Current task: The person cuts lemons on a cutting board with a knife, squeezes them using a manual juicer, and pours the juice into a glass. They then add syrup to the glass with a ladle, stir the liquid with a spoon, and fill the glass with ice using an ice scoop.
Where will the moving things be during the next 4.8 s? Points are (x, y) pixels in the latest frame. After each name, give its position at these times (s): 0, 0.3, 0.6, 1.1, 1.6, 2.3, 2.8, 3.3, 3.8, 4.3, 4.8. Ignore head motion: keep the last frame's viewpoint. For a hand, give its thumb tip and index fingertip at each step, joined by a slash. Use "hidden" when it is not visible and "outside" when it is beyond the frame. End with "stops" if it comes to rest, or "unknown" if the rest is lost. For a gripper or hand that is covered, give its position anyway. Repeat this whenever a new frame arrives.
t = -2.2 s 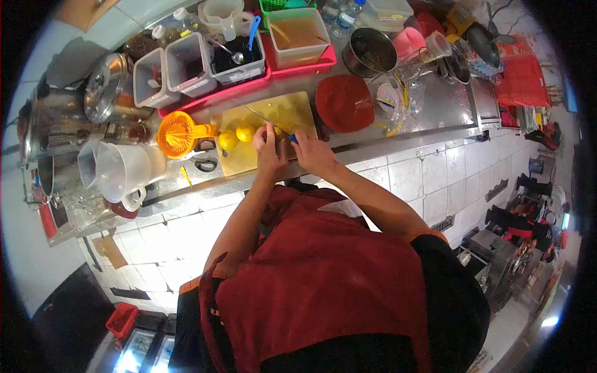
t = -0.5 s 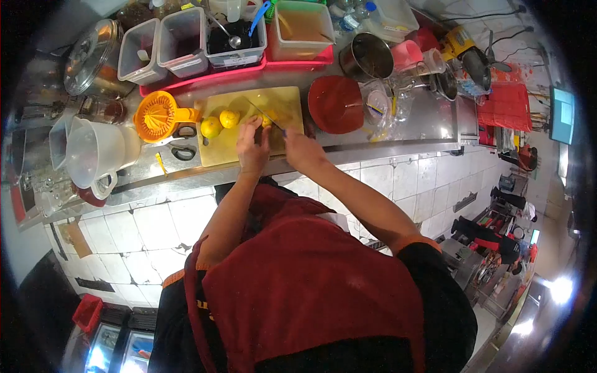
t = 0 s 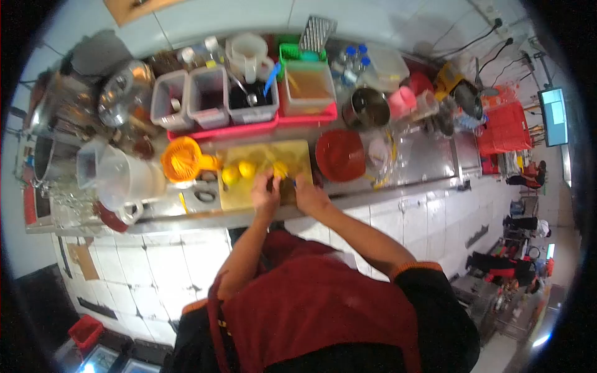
blue-handled knife: (285, 173) (287, 176) (299, 189) (293, 196) (287, 185) (258, 170) (256, 173) (256, 171) (263, 178) (262, 181) (301, 206)
lemon (whole, then a half): (247, 169) (247, 169) (247, 169) (258, 173) (271, 177) (265, 180) (263, 180) stops
left hand: (278, 178)/(272, 172) (278, 181)/(272, 174) (276, 179)/(269, 172) (266, 170)/(275, 154) (277, 185)/(269, 168) (267, 189)/(258, 176) (264, 190)/(255, 178) (265, 189)/(256, 180) (262, 188)/(256, 180) (263, 190)/(257, 182) (261, 189)/(259, 177)
right hand: (298, 187)/(302, 182) (300, 193)/(304, 187) (319, 209)/(322, 200) (308, 214)/(313, 208) (300, 200)/(305, 195) (272, 188)/(278, 184) (270, 190)/(276, 183) (272, 191)/(277, 186) (279, 197)/(284, 193) (283, 202)/(284, 196) (320, 222)/(322, 216)

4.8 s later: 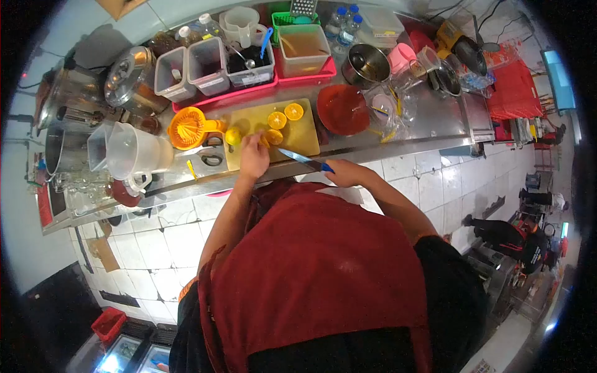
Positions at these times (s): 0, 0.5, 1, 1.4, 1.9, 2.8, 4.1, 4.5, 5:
blue-handled knife: (306, 160) (283, 144) (286, 148) (254, 143) (247, 144) (260, 149) (281, 157) (294, 156) (311, 150)
lemon (whole, then a half): (264, 140) (250, 127) stops
greenish lemon (whole, then a half): (233, 136) (225, 131) (252, 145) (255, 150) (253, 150) (252, 148) (252, 147) (237, 151) (255, 136)
left hand: (264, 145)/(261, 133) (236, 147)/(239, 128) (259, 153)/(246, 141) (262, 157)/(247, 147) (257, 159)/(244, 148) (256, 156)/(244, 150) (255, 155)/(243, 150) (240, 155)/(229, 145) (244, 130)/(249, 118)
right hand: (326, 175)/(329, 170) (297, 161)/(301, 156) (298, 168)/(304, 165) (270, 160)/(274, 152) (259, 158)/(262, 149) (274, 162)/(279, 155) (299, 167)/(303, 163) (317, 161)/(317, 152) (265, 122)/(254, 124)

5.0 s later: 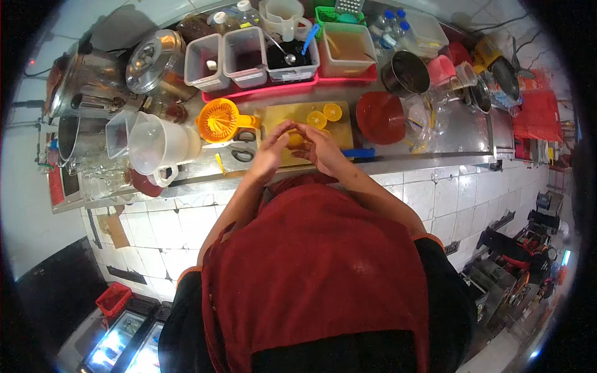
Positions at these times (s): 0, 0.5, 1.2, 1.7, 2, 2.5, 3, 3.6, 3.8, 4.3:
greenish lemon (whole, then a half): (295, 140) (287, 132) (265, 132) (216, 120) (212, 121) (209, 120) (210, 118) hidden hidden hidden
black-handled scissors: (238, 146) (235, 152) (233, 159) stops
left hand: (285, 134)/(291, 121) (248, 154)/(247, 132) (226, 148)/(221, 146) (220, 139)/(222, 148) (218, 137)/(222, 144) (213, 134)/(214, 143) (215, 135)/(217, 141) (217, 137)/(224, 142) (218, 141)/(226, 145) (221, 142)/(226, 149)
right hand: (308, 128)/(296, 128) (296, 123)/(284, 130) (274, 119)/(262, 126) (218, 126)/(219, 111) (211, 129)/(212, 114) (208, 127)/(214, 114) (206, 122)/(218, 112) (212, 126)/(217, 120) (211, 124)/(228, 126) (215, 129)/(222, 119)

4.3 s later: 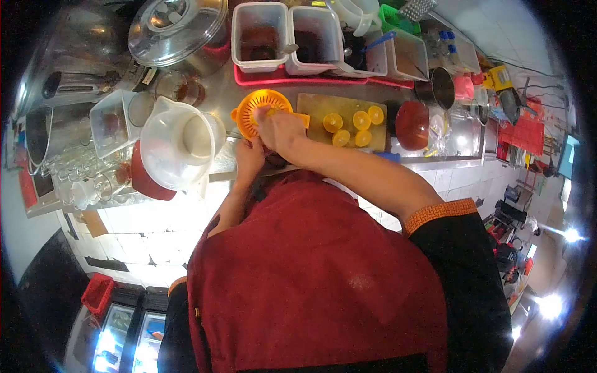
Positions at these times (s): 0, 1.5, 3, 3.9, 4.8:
lemon half: (340, 139) hidden (263, 120) (249, 119) (256, 118)
right hand: (259, 122)/(266, 110) (317, 121)/(321, 112) (268, 130)/(260, 114) (252, 128)/(262, 112) (263, 120)/(265, 105)

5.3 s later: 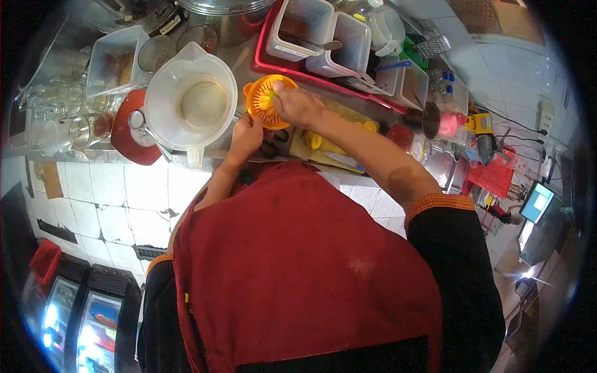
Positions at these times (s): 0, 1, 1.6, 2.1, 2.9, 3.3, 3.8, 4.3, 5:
lemon (whole, then a half): (332, 120) (332, 120) (332, 120) (329, 113) (278, 102) hidden hidden hidden hidden
lemon half: (268, 98) hidden hidden (319, 140) stops
right hand: (277, 102)/(283, 93) (271, 112)/(280, 100) (315, 144)/(330, 130) (326, 122)/(338, 104) (270, 106)/(284, 92) (263, 97)/(274, 89) (271, 110)/(279, 97) (273, 93)/(282, 88) (273, 103)/(281, 96)

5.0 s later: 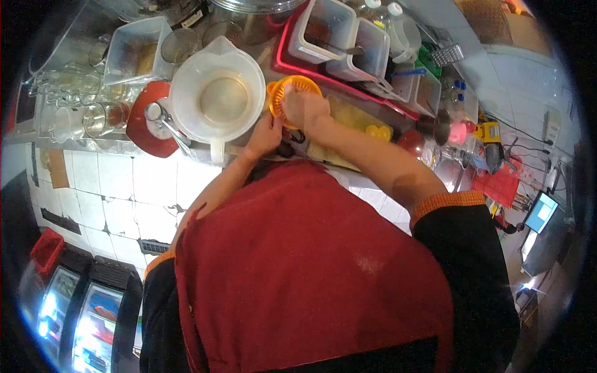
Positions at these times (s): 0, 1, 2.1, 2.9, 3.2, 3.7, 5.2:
lemon half: (371, 150) (371, 150) (301, 104) hidden hidden hidden (341, 139)
left hand: (279, 115)/(283, 118) (280, 113)/(285, 118) (281, 113)/(286, 117) (281, 114)/(284, 121) (280, 114)/(283, 120) (281, 114)/(284, 119) (289, 126)/(288, 135)
right hand: (292, 103)/(300, 96) (354, 144)/(368, 139) (300, 101)/(308, 90) (294, 98)/(304, 91) (297, 108)/(303, 98) (297, 109)/(302, 101) (335, 146)/(346, 137)

